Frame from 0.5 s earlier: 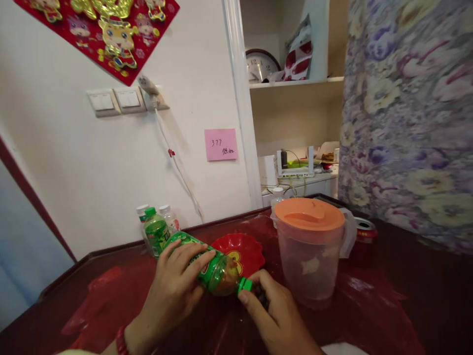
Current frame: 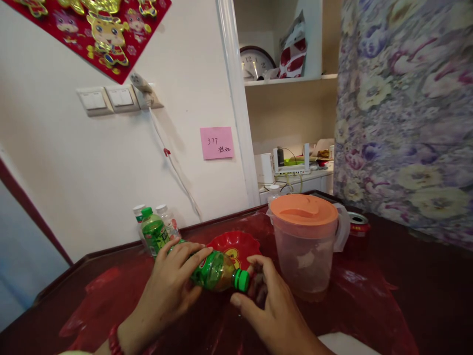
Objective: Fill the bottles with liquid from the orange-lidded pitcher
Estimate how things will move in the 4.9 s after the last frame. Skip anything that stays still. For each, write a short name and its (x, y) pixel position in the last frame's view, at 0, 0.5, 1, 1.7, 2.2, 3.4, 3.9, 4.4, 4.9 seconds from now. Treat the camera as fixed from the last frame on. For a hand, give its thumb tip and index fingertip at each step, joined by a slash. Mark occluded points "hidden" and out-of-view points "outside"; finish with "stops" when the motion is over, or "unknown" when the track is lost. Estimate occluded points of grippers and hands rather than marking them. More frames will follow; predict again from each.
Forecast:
green plastic tea bottle: (202, 266) (203, 266) (184, 250) (223, 236) (223, 238) (222, 241) stops
green bottle cap: (242, 280) (243, 281) (229, 336) hidden hidden hidden hidden hidden hidden
clear pitcher with orange lid: (305, 247) (305, 247) (305, 247) (305, 247) (305, 247) (316, 244) (302, 234) (286, 212) (278, 198)
left hand: (193, 274)/(212, 252) (194, 274)/(212, 251) (193, 260)/(190, 233) (228, 235)/(221, 223) (227, 236)/(222, 225) (224, 242)/(221, 225) (224, 245)/(221, 228) stops
right hand: (241, 292)/(244, 271) (252, 294)/(242, 279) outside/(228, 330) (216, 336)/(226, 325) (212, 354)/(216, 335) (339, 217)/(325, 217) (313, 199)/(316, 210) (278, 165)/(285, 180) (254, 155)/(268, 166)

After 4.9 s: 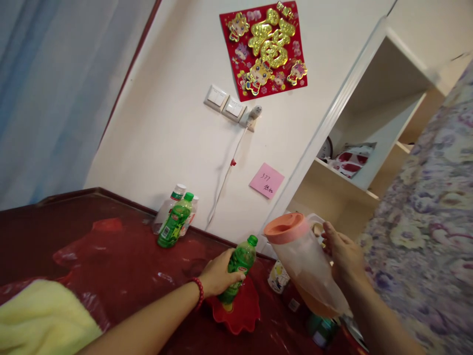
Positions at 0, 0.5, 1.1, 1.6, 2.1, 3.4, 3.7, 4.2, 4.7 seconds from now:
clear pitcher with orange lid: (307, 265) (306, 260) (303, 254) (301, 253) (302, 252) (303, 250) stops
right hand: (324, 223)/(322, 235) (319, 216)/(317, 230) (312, 210)/(314, 224) (308, 208)/(312, 222) (309, 208)/(312, 221) (308, 204)/(312, 218) stops

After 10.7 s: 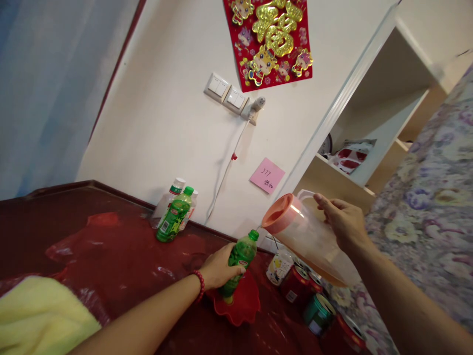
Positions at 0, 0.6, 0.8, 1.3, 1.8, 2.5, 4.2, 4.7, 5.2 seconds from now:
clear pitcher with orange lid: (310, 241) (312, 240) (312, 240) (313, 239) (312, 240) (312, 240) hidden (308, 312) (312, 312)

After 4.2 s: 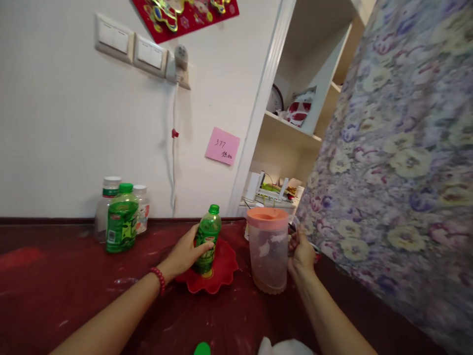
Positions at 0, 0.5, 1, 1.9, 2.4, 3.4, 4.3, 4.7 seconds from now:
green bottle cap: (202, 349) (202, 349) (202, 349) (207, 313) (215, 209) stops

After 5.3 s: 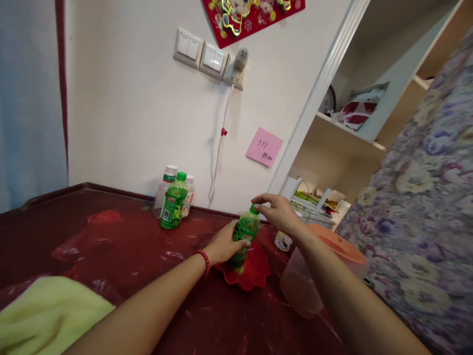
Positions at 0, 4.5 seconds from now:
green plastic tea bottle: (245, 239) (274, 222)
green bottle cap: (255, 208) (280, 201)
left hand: (248, 243)/(247, 223) (183, 194)/(160, 179)

